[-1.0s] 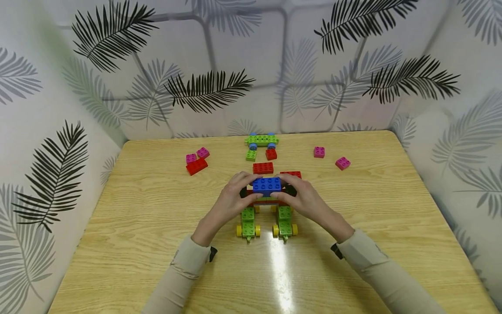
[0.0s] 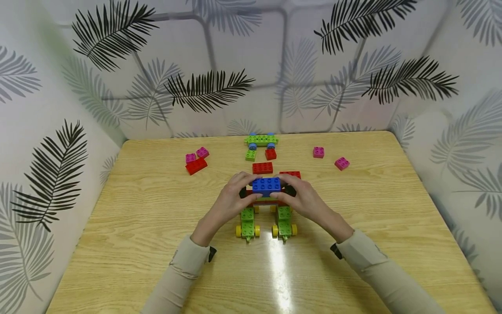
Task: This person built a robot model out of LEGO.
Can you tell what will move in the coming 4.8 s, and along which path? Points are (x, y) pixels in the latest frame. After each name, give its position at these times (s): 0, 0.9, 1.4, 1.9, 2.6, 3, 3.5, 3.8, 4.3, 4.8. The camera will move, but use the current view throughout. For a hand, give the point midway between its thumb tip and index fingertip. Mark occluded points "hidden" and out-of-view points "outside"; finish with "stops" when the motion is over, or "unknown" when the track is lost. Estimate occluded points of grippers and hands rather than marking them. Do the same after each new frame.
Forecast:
long red LEGO brick: (290, 174) (290, 174) (289, 177) (290, 176) (295, 173) (293, 167) (287, 171) (285, 175) (282, 177) (281, 178)
right hand: (271, 185) (286, 168) (285, 172) (284, 176) (290, 173) (287, 168) (282, 171) (280, 175) (276, 178) (274, 179)

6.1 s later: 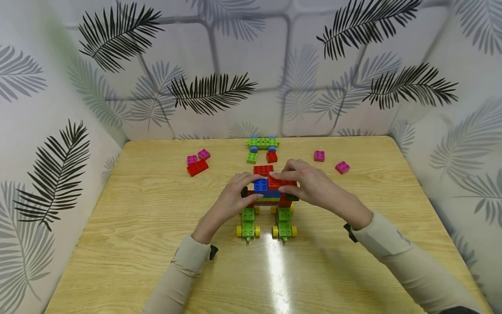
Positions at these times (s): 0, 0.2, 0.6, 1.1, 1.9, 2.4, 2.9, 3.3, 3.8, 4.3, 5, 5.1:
long red LEGO brick: (198, 167) (198, 167) (198, 167) (198, 167) (198, 167) (198, 167) (198, 167) (199, 166) (199, 166) (204, 170) (214, 167) (216, 165)
left hand: (264, 185) (264, 184) (264, 185) (263, 185) (264, 185) (249, 173) (214, 162) (204, 162) (203, 165) (209, 169) (219, 165) (221, 164)

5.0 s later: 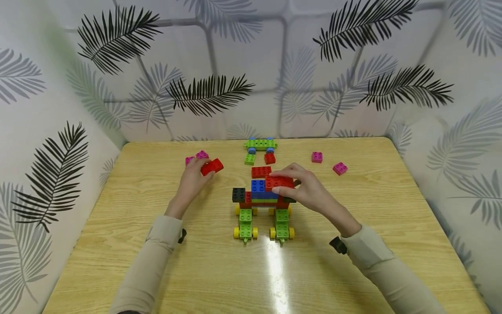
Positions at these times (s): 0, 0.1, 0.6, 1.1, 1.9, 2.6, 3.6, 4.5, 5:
long red LEGO brick: (212, 167) (214, 166) (227, 164) (244, 175) (250, 181) stops
left hand: (217, 166) (219, 165) (232, 164) (249, 174) (256, 181) (256, 182) (262, 182) stops

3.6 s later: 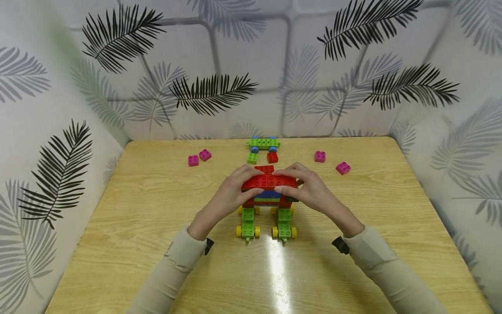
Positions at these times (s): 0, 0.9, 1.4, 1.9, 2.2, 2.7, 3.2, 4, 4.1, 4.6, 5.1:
long red LEGO brick: (264, 169) (264, 169) (264, 169) (264, 169) (264, 169) (264, 169) (264, 169) (262, 169) (264, 169) (273, 167) (279, 157)
right hand: (274, 179) (274, 180) (274, 180) (274, 181) (274, 181) (278, 172) (274, 166) (263, 169) (264, 169) (271, 168) (278, 157)

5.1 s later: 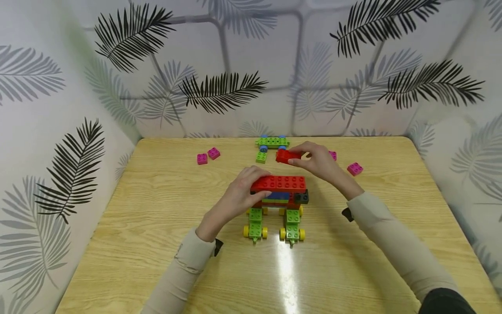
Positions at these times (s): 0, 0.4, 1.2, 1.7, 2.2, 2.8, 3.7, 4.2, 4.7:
long red LEGO brick: (288, 157) (283, 162) (277, 176) stops
right hand: (287, 157) (284, 162) (277, 174) stops

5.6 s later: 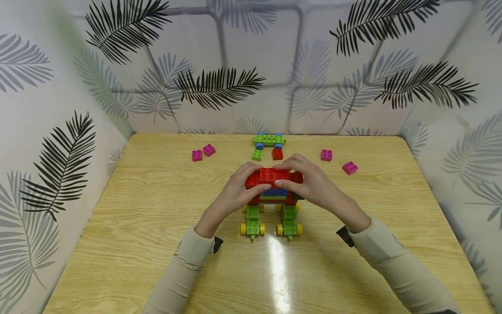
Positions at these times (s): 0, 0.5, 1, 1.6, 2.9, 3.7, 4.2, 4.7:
small pink LEGO brick: (197, 155) (197, 155) (197, 155) (197, 155) (198, 156) (197, 164) (223, 164) (240, 176)
left hand: (269, 177) (268, 176) (268, 177) (269, 177) (206, 154) (206, 162) (231, 164) (247, 174)

